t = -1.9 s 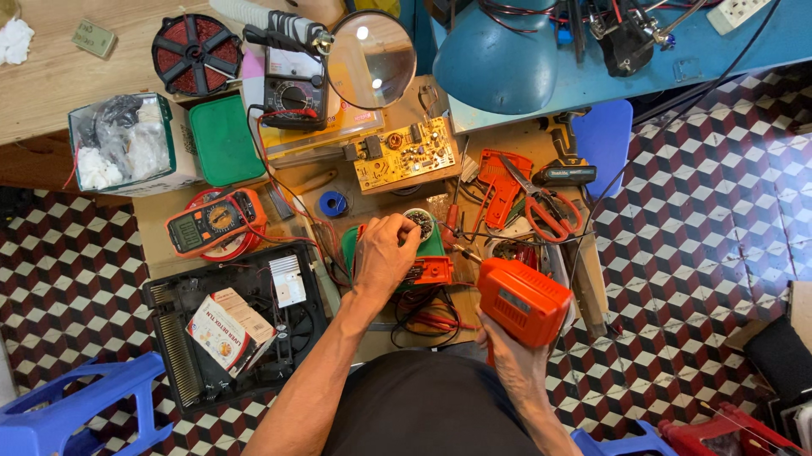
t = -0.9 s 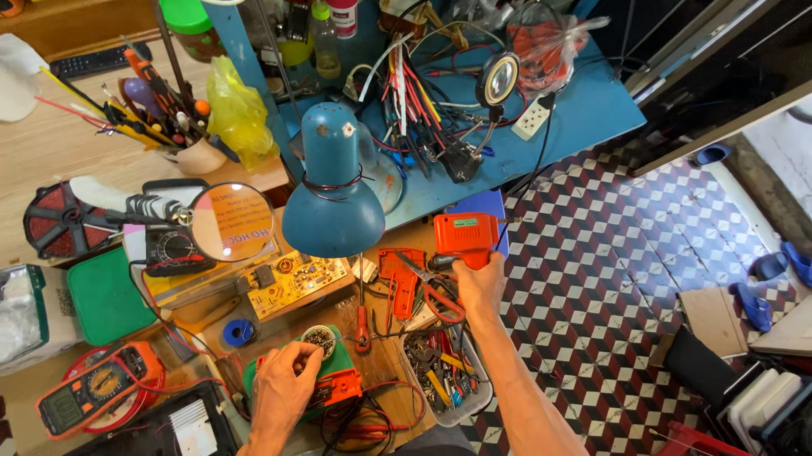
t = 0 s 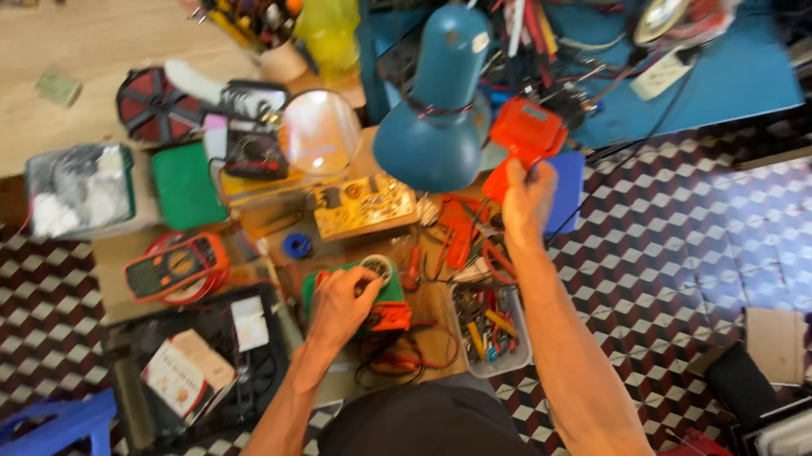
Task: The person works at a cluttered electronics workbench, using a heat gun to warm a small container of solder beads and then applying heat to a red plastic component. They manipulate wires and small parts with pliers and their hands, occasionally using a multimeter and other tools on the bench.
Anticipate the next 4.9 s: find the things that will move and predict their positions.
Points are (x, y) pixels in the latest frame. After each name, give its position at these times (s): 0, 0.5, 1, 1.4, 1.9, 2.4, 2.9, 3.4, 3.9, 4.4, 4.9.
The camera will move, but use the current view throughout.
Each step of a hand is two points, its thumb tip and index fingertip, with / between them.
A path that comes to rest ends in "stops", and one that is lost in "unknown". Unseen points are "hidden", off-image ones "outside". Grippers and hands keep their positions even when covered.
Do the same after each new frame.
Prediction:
orange soldering gun: (524, 139) (506, 138) stops
left hand: (376, 284)/(371, 281) (376, 280)/(370, 278) (376, 283)/(371, 281) (380, 295)/(372, 282) (378, 291)/(376, 284) (378, 294)/(374, 287) (376, 291)/(379, 283) (380, 293)/(376, 287) (383, 292)/(378, 288) (387, 291)/(385, 286) (390, 289)/(388, 285)
right hand: (515, 163)/(530, 164) (404, 277)/(408, 258) (407, 272)/(407, 282) (414, 271)/(414, 280) (412, 273)/(414, 282) (410, 274)/(410, 283) (407, 274)/(410, 281) (407, 275)/(409, 281) (403, 276)/(405, 286) stops

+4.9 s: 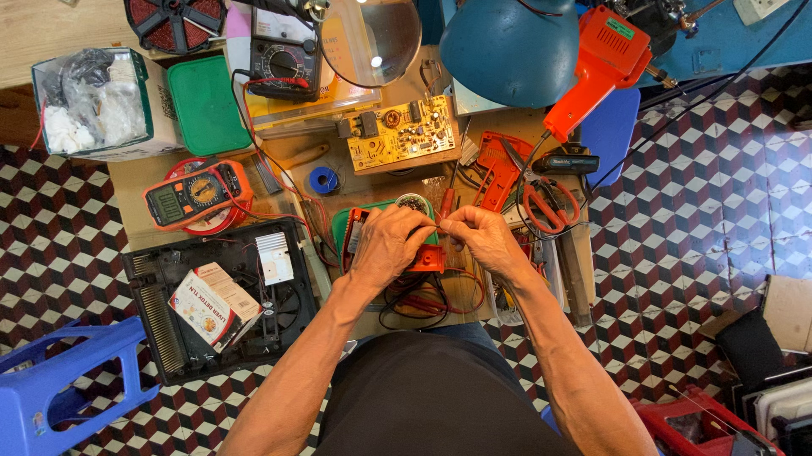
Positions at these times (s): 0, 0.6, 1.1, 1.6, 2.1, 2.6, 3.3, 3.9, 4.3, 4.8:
thin black wire: (439, 225) (439, 224) (441, 222) (441, 222) (434, 221) (444, 226) (452, 238) (455, 221) stops
left hand: (433, 231)/(430, 227) (422, 234)/(417, 226) (421, 231)/(420, 225) (420, 230)/(420, 223) (422, 231)/(420, 218) (422, 231)/(418, 226) (391, 230)/(392, 224) (376, 285)/(386, 277) (400, 313)/(395, 308) (383, 240)/(346, 214)
right hand: (444, 222)/(443, 229) (446, 221)/(443, 226) (457, 216)/(445, 220) (451, 217)/(443, 222) (438, 220)/(436, 223) (461, 210)/(459, 195) (523, 249)/(499, 254) outside outside (558, 320)/(543, 346)

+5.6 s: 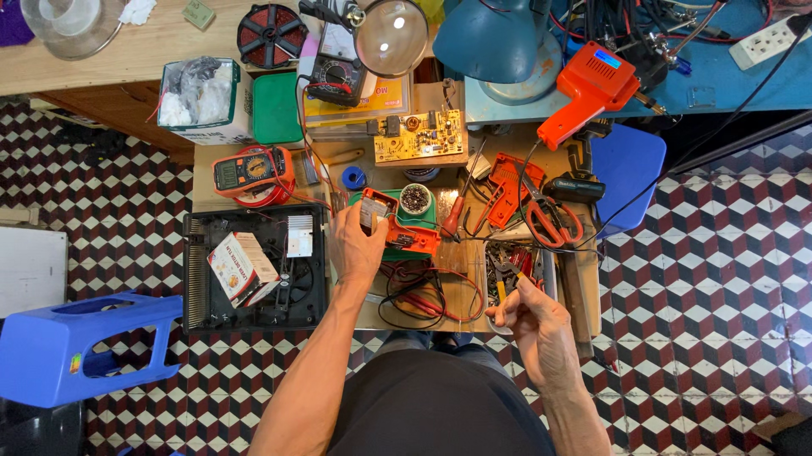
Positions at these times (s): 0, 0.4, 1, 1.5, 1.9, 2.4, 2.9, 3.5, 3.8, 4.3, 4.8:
left hand: (385, 221)/(361, 203) (387, 223)/(366, 195) (392, 213)/(374, 196) (386, 215)/(364, 194) (384, 213)/(364, 191) (356, 196)/(328, 181) (370, 252)/(359, 215) (382, 229)/(377, 199) (381, 233)/(376, 200) (372, 271)/(384, 285) (295, 258)/(358, 256)
right hand: (529, 284)/(514, 309) (532, 281)/(516, 308) (515, 283)/(502, 306) (491, 283)/(484, 309) (504, 295)/(496, 317) (525, 306)/(519, 326) (487, 307)/(487, 327) (487, 315)/(479, 333) (483, 313)/(475, 329) (434, 299)/(434, 308) (372, 232)/(372, 198)

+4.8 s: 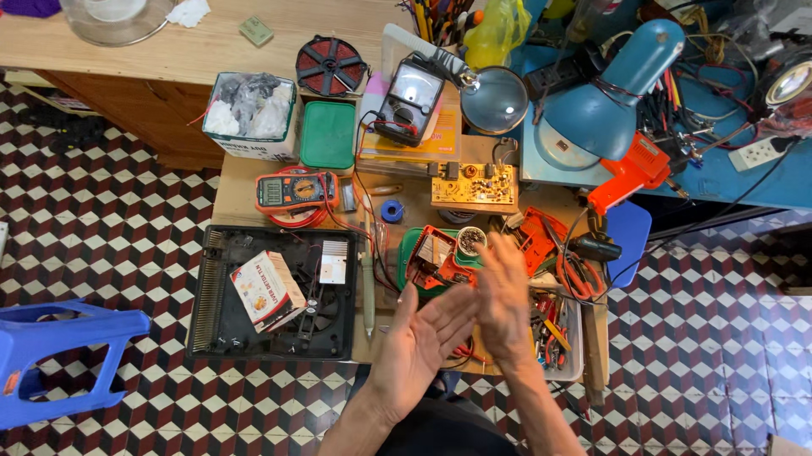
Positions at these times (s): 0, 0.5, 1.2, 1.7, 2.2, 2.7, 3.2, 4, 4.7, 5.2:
red lighter: hidden hidden hidden hidden hidden (577, 328) (510, 326) (520, 310) (514, 303) (507, 301)
thin black wire: (518, 274) (518, 274) (518, 274) (518, 274) (518, 274) (518, 274) (512, 279) (500, 275) (496, 272) (497, 268)
left hand: (409, 287)/(464, 290) (347, 231)/(349, 251) (368, 218)/(371, 213) (357, 209)/(357, 202) (452, 286)/(450, 275) (487, 271)/(488, 258) (477, 265)/(480, 255) (498, 266)/(498, 257) stops
right hand: (475, 268)/(478, 235) (518, 334)/(529, 326) (463, 371)/(479, 361) (558, 327)/(556, 325) (534, 304)/(540, 306) (600, 322)/(600, 319) (521, 285)/(514, 300) (528, 271)/(516, 277) (524, 268)/(514, 272) (511, 262)/(508, 259)

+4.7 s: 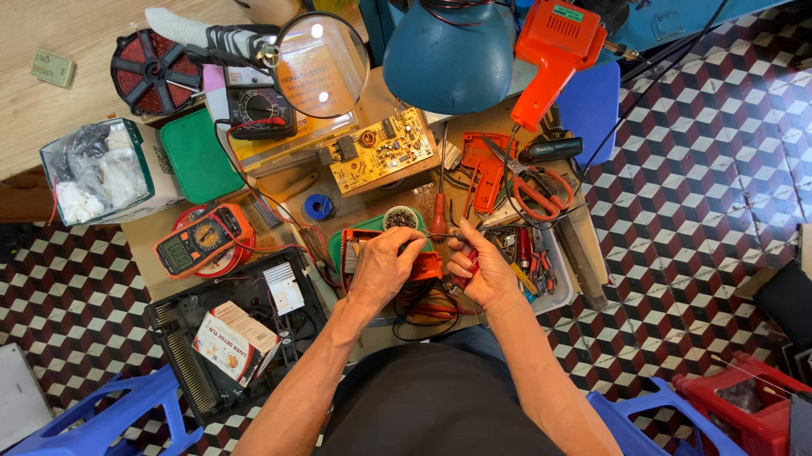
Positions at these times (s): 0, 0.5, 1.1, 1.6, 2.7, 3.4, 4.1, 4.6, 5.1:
red lighter: (467, 263) (455, 271) (458, 275) (481, 354) (454, 272) (440, 259) stops
right hand: (465, 220)/(457, 229) (443, 229)/(442, 222) (448, 230)/(444, 232) (481, 324)/(462, 325) (459, 243)/(438, 250) (449, 238)/(430, 248) stops

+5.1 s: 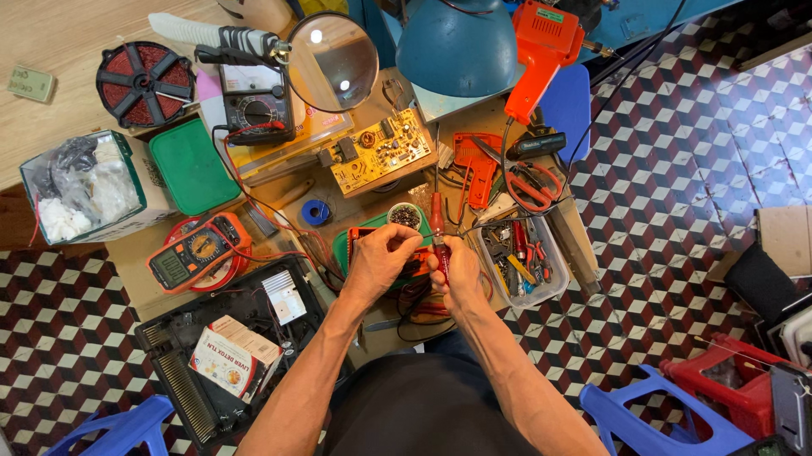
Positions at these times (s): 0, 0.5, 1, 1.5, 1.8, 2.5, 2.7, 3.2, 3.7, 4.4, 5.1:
red lighter: (441, 258) (441, 259) (429, 260) (427, 259) (427, 258) (427, 258) (434, 258) (432, 260) (439, 259) (480, 230) (473, 226)
left hand: (418, 241)/(415, 237) (416, 238)/(414, 237) (413, 240)/(412, 230) (404, 240)/(403, 228) (405, 240)/(401, 231) (403, 240)/(400, 231) (402, 241)/(401, 231) (402, 242)/(400, 232) (401, 241)/(399, 232) (411, 248)/(409, 240) (417, 253)/(417, 240)
right hand: (449, 238)/(434, 248) (450, 240)/(434, 251) (438, 242)/(422, 255) (435, 238)/(418, 253) (436, 239)/(423, 248) (437, 241)/(428, 250) (445, 240)/(435, 251) (444, 243)/(435, 253) (450, 240)/(439, 252) (467, 209)/(466, 212) (466, 209)/(463, 204)

